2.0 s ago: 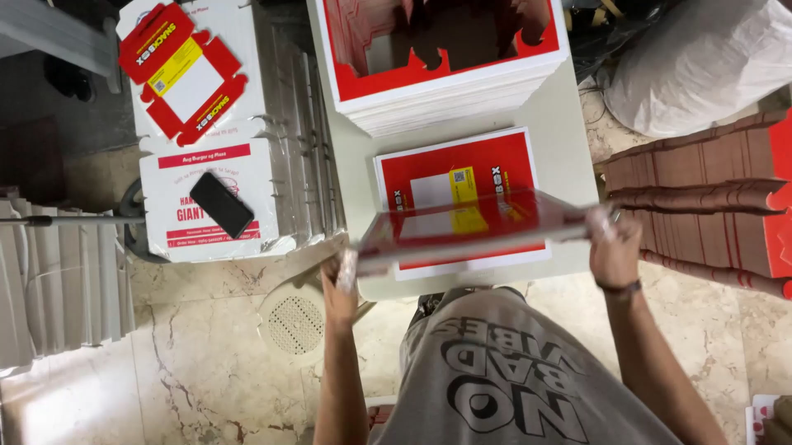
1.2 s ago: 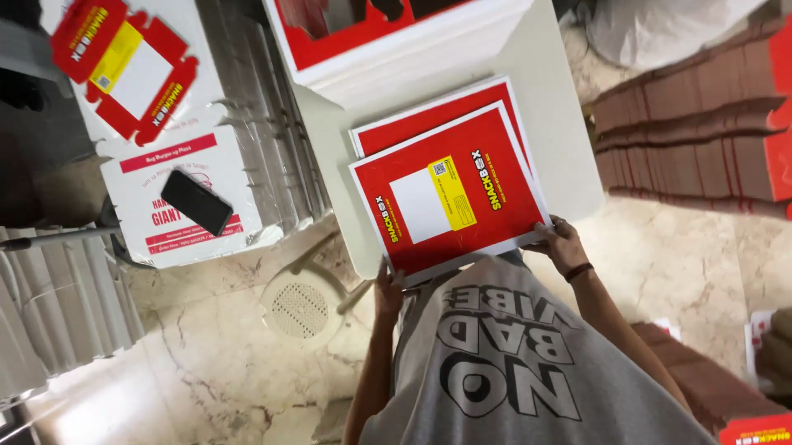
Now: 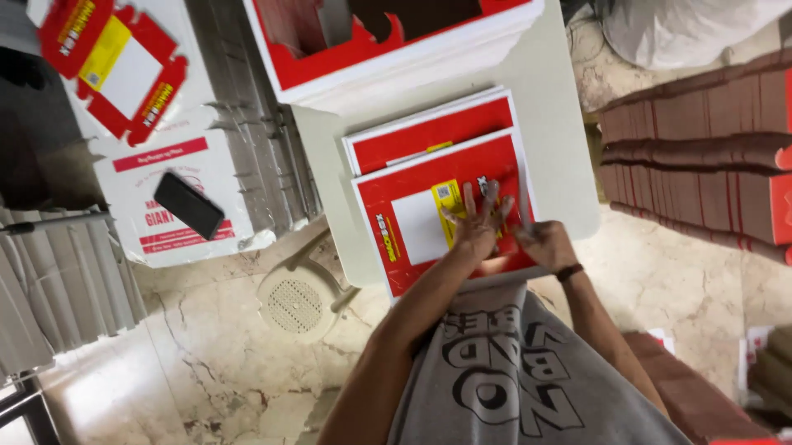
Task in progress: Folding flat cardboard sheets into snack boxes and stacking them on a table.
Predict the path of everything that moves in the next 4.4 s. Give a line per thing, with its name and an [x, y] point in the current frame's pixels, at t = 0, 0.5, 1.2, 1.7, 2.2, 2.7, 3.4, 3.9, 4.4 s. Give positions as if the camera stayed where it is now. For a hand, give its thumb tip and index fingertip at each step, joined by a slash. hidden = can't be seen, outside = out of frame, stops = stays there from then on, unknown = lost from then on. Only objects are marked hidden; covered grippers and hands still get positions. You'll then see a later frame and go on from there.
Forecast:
red Snackbox die-cut cardboard sheets: [445, 213] [451, 213] [452, 206] [463, 205] [462, 196] [474, 188] [478, 186] [482, 197] [438, 216]
left hand: [491, 247]/[508, 199] [486, 241]/[509, 195] [459, 250]/[487, 217] [465, 235]/[483, 206] [447, 244]/[473, 211] [449, 267]/[449, 213] [417, 222]/[440, 181] [414, 209]/[394, 179] [445, 287]/[453, 295]
right hand: [519, 231]/[531, 245] [500, 142]/[506, 164] [529, 262]/[508, 279] [496, 253]/[496, 271] [463, 260]/[467, 253] [462, 261]/[471, 262] [444, 274]/[457, 268] [480, 263]/[481, 276] [569, 220]/[565, 221]

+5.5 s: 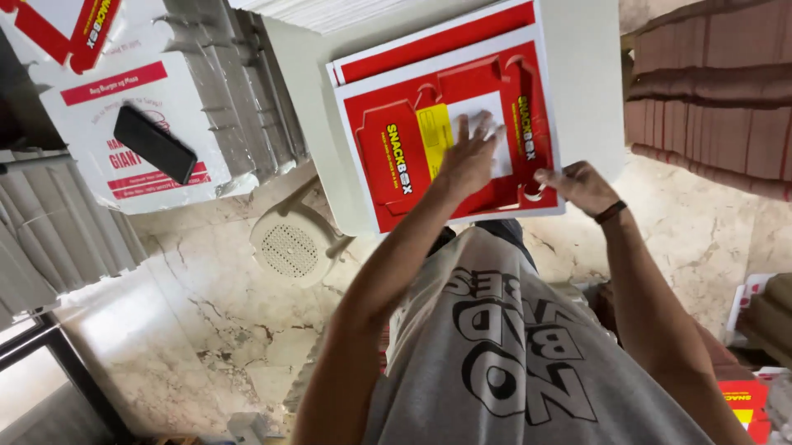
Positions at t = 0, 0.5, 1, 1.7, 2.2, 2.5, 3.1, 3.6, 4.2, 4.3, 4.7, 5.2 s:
red and white cardboard offcut frame: hidden hidden hidden hidden hidden [447, 142] [439, 150] outside outside outside outside outside
left hand: [487, 168]/[503, 130] [457, 194]/[461, 141] [462, 172]/[467, 133] [366, 115]/[355, 72] [358, 128]/[344, 91] [355, 138]/[346, 99] [323, 190]/[302, 152] outside outside outside outside outside
right hand: [539, 175]/[558, 198] [477, 197]/[468, 220] [469, 191]/[463, 222] [541, 174]/[556, 164] [536, 173]/[551, 156] [527, 160]/[543, 154] [540, 175]/[554, 156] outside outside outside outside outside

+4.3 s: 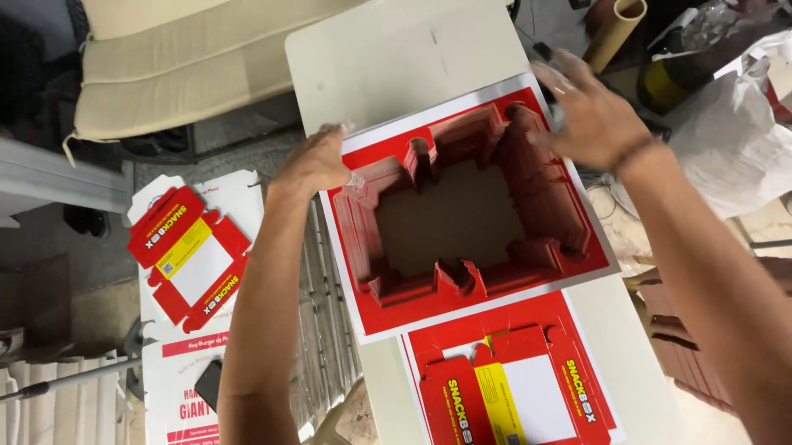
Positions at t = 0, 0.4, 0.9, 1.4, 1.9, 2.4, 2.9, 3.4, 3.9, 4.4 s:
red Snackbox die-cut cardboard sheets: [510, 398] [510, 398] [510, 398] [512, 403] [523, 433] outside outside outside outside outside
red Snackbox die-cut cardboard sheets: [493, 324] [493, 324] [493, 324] [493, 324] [493, 324] [493, 324] [493, 324] [493, 324] [493, 324] [494, 377]
left hand: [344, 179]/[347, 120] [355, 176]/[352, 127] [317, 300]/[268, 286] [455, 431]/[424, 412] outside outside outside outside [538, 409]/[518, 375] outside/[420, 431]
right hand: [531, 138]/[534, 68] [521, 106]/[503, 76] [698, 192]/[750, 186] [567, 425]/[587, 381] [600, 434]/[591, 421] outside outside outside outside [573, 376]/[580, 367]

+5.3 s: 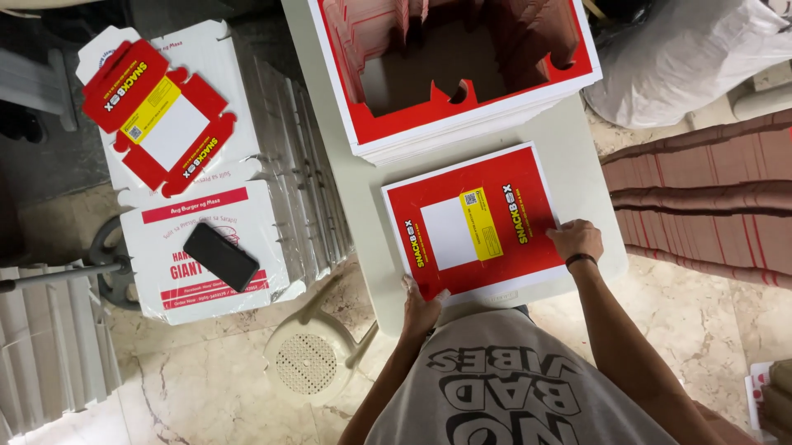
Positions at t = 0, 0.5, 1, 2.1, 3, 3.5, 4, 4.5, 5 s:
red Snackbox die-cut cardboard sheets: [473, 227] [476, 226] [478, 224] [467, 259] [484, 252] [489, 257] [517, 210] [487, 195] [475, 255]
left hand: [452, 287]/[408, 272] [449, 291]/[408, 274] [442, 289]/[407, 276] [416, 322]/[402, 317] [450, 322]/[440, 319] [440, 330]/[408, 311] [391, 241]/[397, 231] [377, 201]/[378, 213] [431, 323]/[408, 301]
right hand: [546, 233]/[560, 231] [551, 232]/[565, 224] [562, 235]/[564, 223] [538, 293]/[534, 294] [564, 266]/[567, 269] [585, 277]/[598, 263] [640, 167]/[615, 192] [616, 139]/[596, 166] [561, 296]/[558, 288]

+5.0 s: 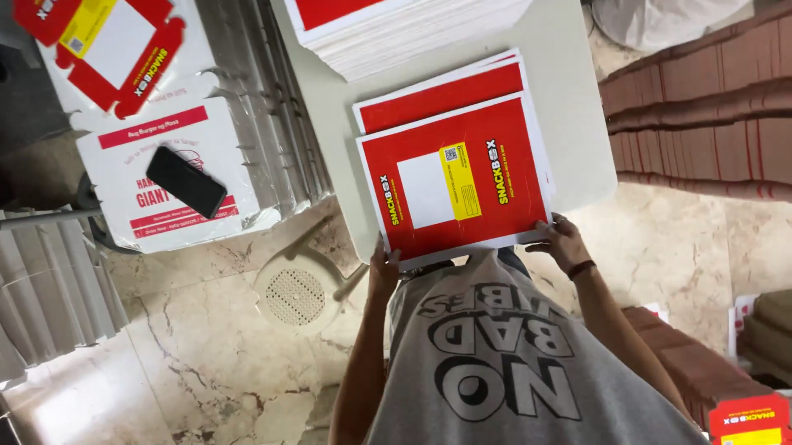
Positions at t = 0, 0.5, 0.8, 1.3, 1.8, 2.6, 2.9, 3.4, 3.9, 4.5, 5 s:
red Snackbox die-cut cardboard sheets: [455, 183] [458, 185] [462, 183] [463, 184] [461, 181] [460, 184] [460, 182] [463, 182] [474, 174] [478, 159] [477, 159]
left hand: [402, 247]/[381, 227] [400, 245]/[385, 232] [407, 248]/[389, 238] [423, 234]/[394, 201] [510, 211]/[511, 153] [505, 210]/[519, 157] [505, 208]/[518, 165] [463, 160]/[472, 128] [440, 126]/[435, 107] [504, 208]/[517, 158] [494, 207]/[515, 163]
right hand: [541, 222]/[539, 215] [532, 215]/[532, 215] [538, 212]/[539, 210] [541, 214]/[538, 222] [533, 213]/[534, 228] [516, 154]/[534, 175] [492, 119]/[513, 139] [590, 188]/[576, 216] [539, 199]/[535, 199] [522, 194]/[530, 198] [528, 190]/[528, 215]

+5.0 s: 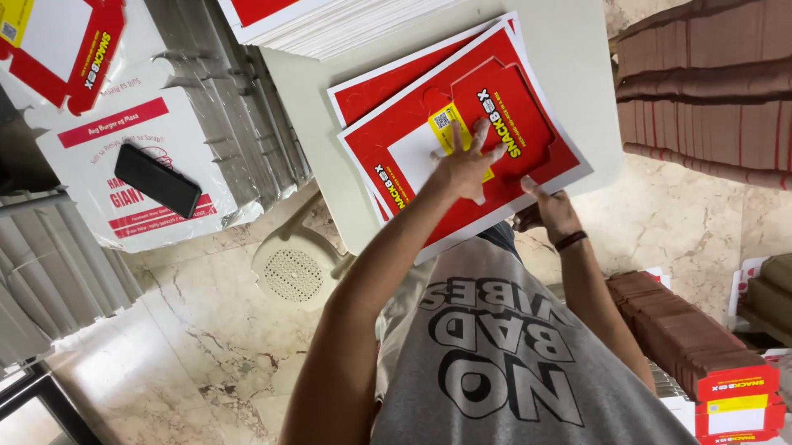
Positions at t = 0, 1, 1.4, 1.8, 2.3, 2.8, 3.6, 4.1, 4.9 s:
red Snackbox die-cut cardboard sheets: [463, 143] [456, 142] [465, 131] [469, 135] [467, 134] [469, 127] [467, 134] [474, 134] [535, 242]
left hand: [480, 198]/[505, 147] [473, 194]/[504, 150] [448, 220]/[451, 164] [451, 212]/[463, 154] [433, 217]/[442, 164] [417, 196]/[436, 158] [443, 156]/[425, 113] [435, 109]/[419, 72] [454, 248]/[464, 244]
right hand: [518, 179]/[518, 203] [492, 200]/[488, 213] [484, 204]/[487, 228] [450, 217]/[455, 233] [445, 222]/[454, 236] [449, 218]/[449, 243] [434, 246]/[435, 239] [433, 229]/[455, 236] [435, 256]/[433, 250]

